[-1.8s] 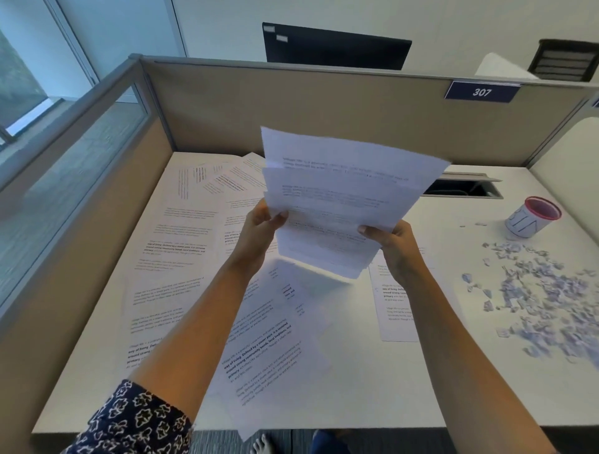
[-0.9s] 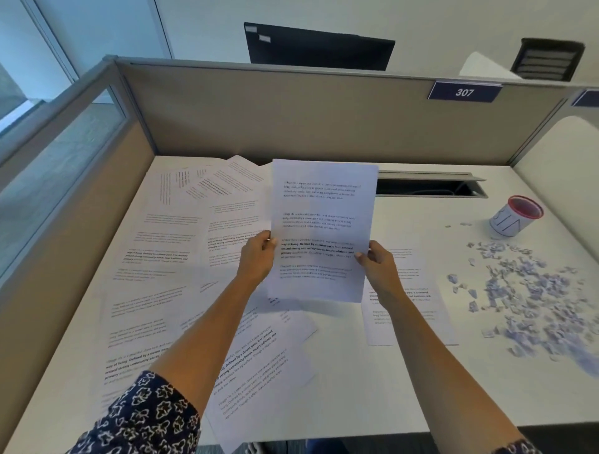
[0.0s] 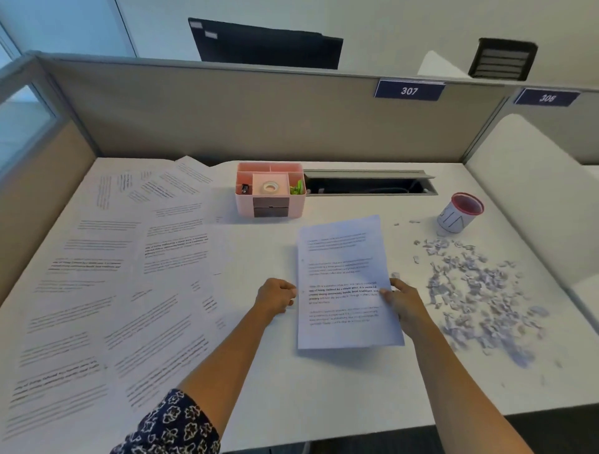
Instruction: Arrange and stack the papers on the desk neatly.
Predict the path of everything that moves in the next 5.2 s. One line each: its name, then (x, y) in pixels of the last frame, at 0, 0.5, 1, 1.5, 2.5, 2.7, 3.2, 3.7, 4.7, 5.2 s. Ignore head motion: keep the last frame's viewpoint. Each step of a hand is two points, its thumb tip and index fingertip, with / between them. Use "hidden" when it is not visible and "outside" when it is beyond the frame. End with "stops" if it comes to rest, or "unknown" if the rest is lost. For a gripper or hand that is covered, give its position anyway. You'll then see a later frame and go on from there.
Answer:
bunch of printed white sheets: (154, 344) (154, 344) (154, 344) (154, 344) (154, 344) (157, 363) (150, 370) (147, 361) (154, 354) (167, 341)
left hand: (294, 293)/(296, 292) (298, 287)/(296, 281) (301, 292)/(298, 282) (289, 293)/(289, 283) (141, 362)/(124, 340) (152, 370)/(123, 343) (113, 357)/(95, 337) (73, 365)/(33, 371) (108, 353)/(98, 362) (135, 350)/(135, 353)
right hand: (384, 292)/(379, 285) (385, 293)/(378, 284) (376, 290)/(372, 283) (382, 286)/(389, 281) (222, 317)/(239, 300) (192, 332)/(226, 301) (184, 335)/(209, 321) (181, 325)/(212, 315) (177, 337)/(192, 326) (188, 303)/(187, 314)

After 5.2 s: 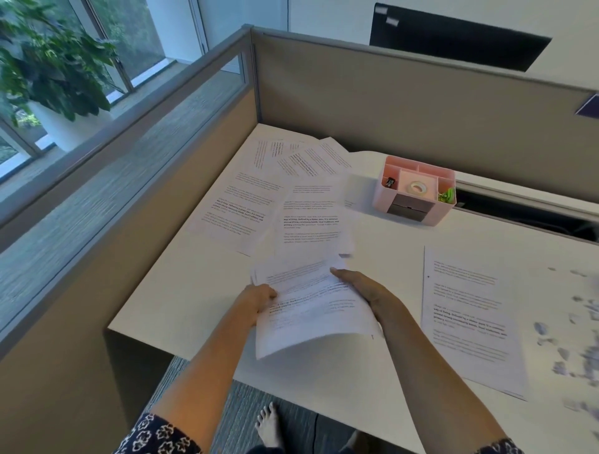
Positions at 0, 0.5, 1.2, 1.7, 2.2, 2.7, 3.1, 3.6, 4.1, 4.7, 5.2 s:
bunch of printed white sheets: (309, 301) (348, 322) (344, 231) (345, 234) (363, 244) (449, 284) (477, 311) (468, 311) (468, 317) stops
left hand: (276, 297)/(272, 299) (306, 306)/(307, 303) (314, 230)/(320, 218) (307, 236)/(307, 226) (322, 256)/(325, 246) (392, 286)/(397, 279) (411, 300)/(405, 288) (422, 306)/(416, 293) (432, 308)/(431, 302) (412, 303)/(404, 291) (336, 278)/(334, 268)
right hand: (331, 275)/(323, 284) (371, 307)/(369, 305) (376, 243)/(372, 227) (381, 256)/(373, 232) (403, 267)/(400, 255) (492, 317)/(485, 301) (530, 341)/(518, 328) (522, 339)/(509, 328) (521, 336)/(517, 333) (529, 321)/(522, 320) (421, 280)/(420, 278)

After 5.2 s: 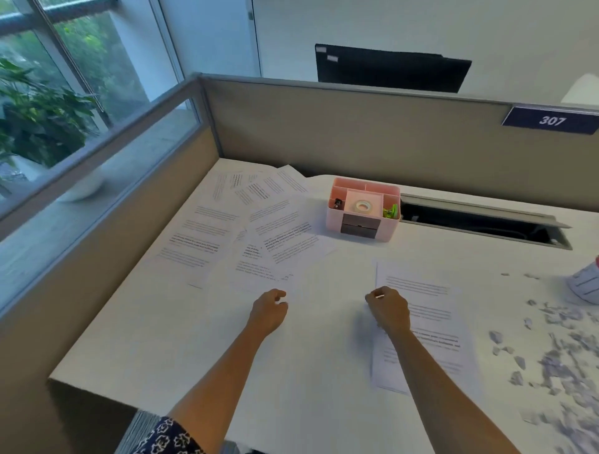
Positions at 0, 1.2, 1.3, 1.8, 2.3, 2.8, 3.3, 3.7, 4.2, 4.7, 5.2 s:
bunch of printed white sheets: (278, 236) (278, 236) (283, 243) (282, 247) (285, 257) (277, 272) (277, 277) (273, 275) (265, 269) (268, 271) (272, 279)
left hand: (280, 303)/(280, 293) (205, 284)/(205, 287) (205, 283)/(208, 286) (236, 300)/(247, 271) (241, 303)/(248, 272) (247, 284)/(243, 271) (216, 269)/(196, 252) (201, 262)/(202, 256) (275, 289)/(270, 282) (234, 267)/(220, 263) (242, 271)/(229, 270)
right hand: (366, 297)/(367, 296) (265, 281)/(279, 272) (267, 284)/(285, 272) (271, 290)/(284, 275) (259, 288)/(280, 276) (295, 281)/(322, 274) (289, 286)/(321, 283) (287, 284)/(317, 281) (306, 279)/(319, 283) (299, 273)/(315, 284) (281, 274)/(307, 286)

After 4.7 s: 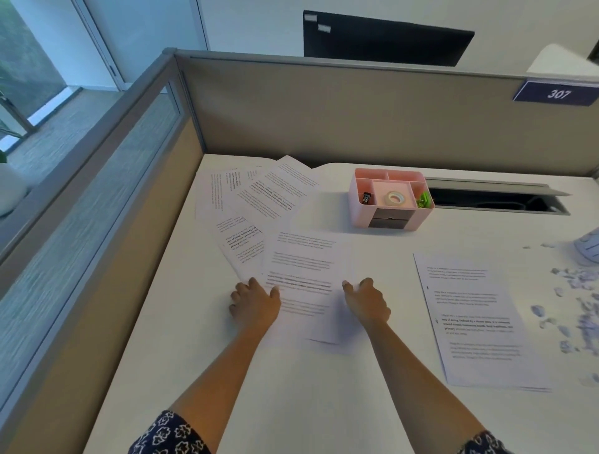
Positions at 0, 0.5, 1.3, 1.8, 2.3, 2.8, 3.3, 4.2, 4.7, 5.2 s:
bunch of printed white sheets: (304, 283) (311, 291) (319, 280) (331, 208) (328, 232) (345, 247) (437, 283) (451, 314) (464, 303) (464, 303)
left hand: (274, 288)/(252, 284) (286, 291)/(265, 291) (286, 278)/(272, 276) (288, 207)/(295, 198) (284, 249)/(289, 234) (307, 258)/(308, 257) (402, 304)/(398, 292) (449, 332)/(436, 311) (419, 326)/(415, 310) (335, 316)/(329, 302)
right hand: (348, 282)/(362, 290) (330, 287)/(353, 293) (347, 286)/(343, 277) (363, 236)/(361, 220) (358, 259)/(354, 238) (397, 272)/(390, 266) (514, 311)/(503, 301) (538, 334)/(524, 323) (546, 334)/(536, 324) (448, 303)/(438, 294)

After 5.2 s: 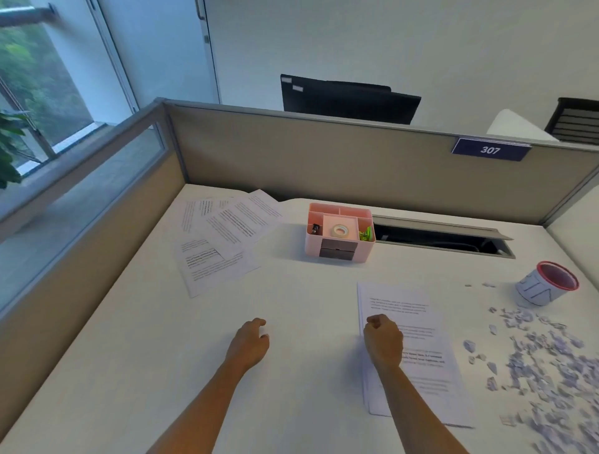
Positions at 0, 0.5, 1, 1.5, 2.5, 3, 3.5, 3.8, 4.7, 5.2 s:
bunch of printed white sheets: (223, 236) (223, 236) (223, 236) (224, 237) (230, 282) (225, 304) (215, 308) (224, 316) (237, 322) (250, 308)
left hand: (264, 333)/(264, 321) (199, 304)/(202, 291) (183, 268)/(184, 254) (194, 237)/(186, 220) (195, 311)/(185, 295) (169, 301)/(162, 289) (173, 297)/(152, 299) (160, 308)/(154, 303) (177, 317)/(191, 293) (190, 323)/(188, 294)
right hand: (372, 328)/(366, 320) (281, 301)/(281, 295) (217, 268)/(236, 255) (206, 242)/(231, 226) (224, 307)/(240, 282) (224, 319)/(245, 295) (194, 352)/(211, 325) (236, 340)/(243, 308) (176, 373)/(210, 322) (253, 349)/(248, 319)

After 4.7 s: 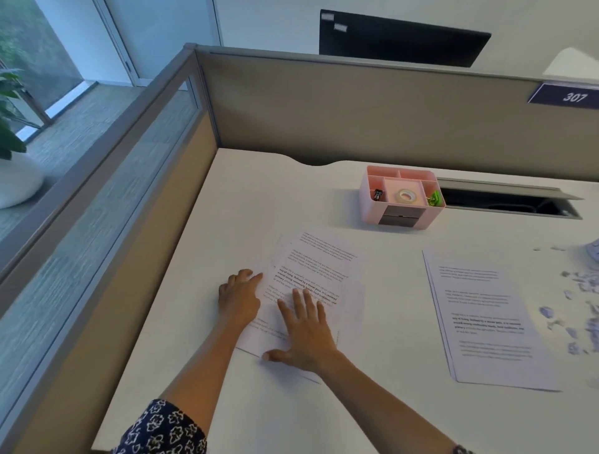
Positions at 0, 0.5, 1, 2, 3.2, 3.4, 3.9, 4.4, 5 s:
bunch of printed white sheets: (302, 295) (312, 280) (315, 279) (306, 292) (298, 297) (300, 301) (326, 220) (329, 222) (349, 243)
left hand: (249, 294)/(258, 268) (264, 300)/(254, 269) (269, 309)/(248, 288) (262, 311)/(234, 295) (280, 287)/(256, 284) (276, 288)/(272, 284) (296, 233)/(293, 222) (294, 235)/(289, 219) (311, 257)/(313, 251)
right hand: (265, 351)/(285, 298) (332, 324)/(321, 293) (287, 318)/(318, 283) (301, 321)/(319, 286) (313, 298)/(345, 282) (313, 296)/(336, 289) (354, 239)/(355, 227) (358, 238)/(360, 216) (392, 266)/(387, 267)

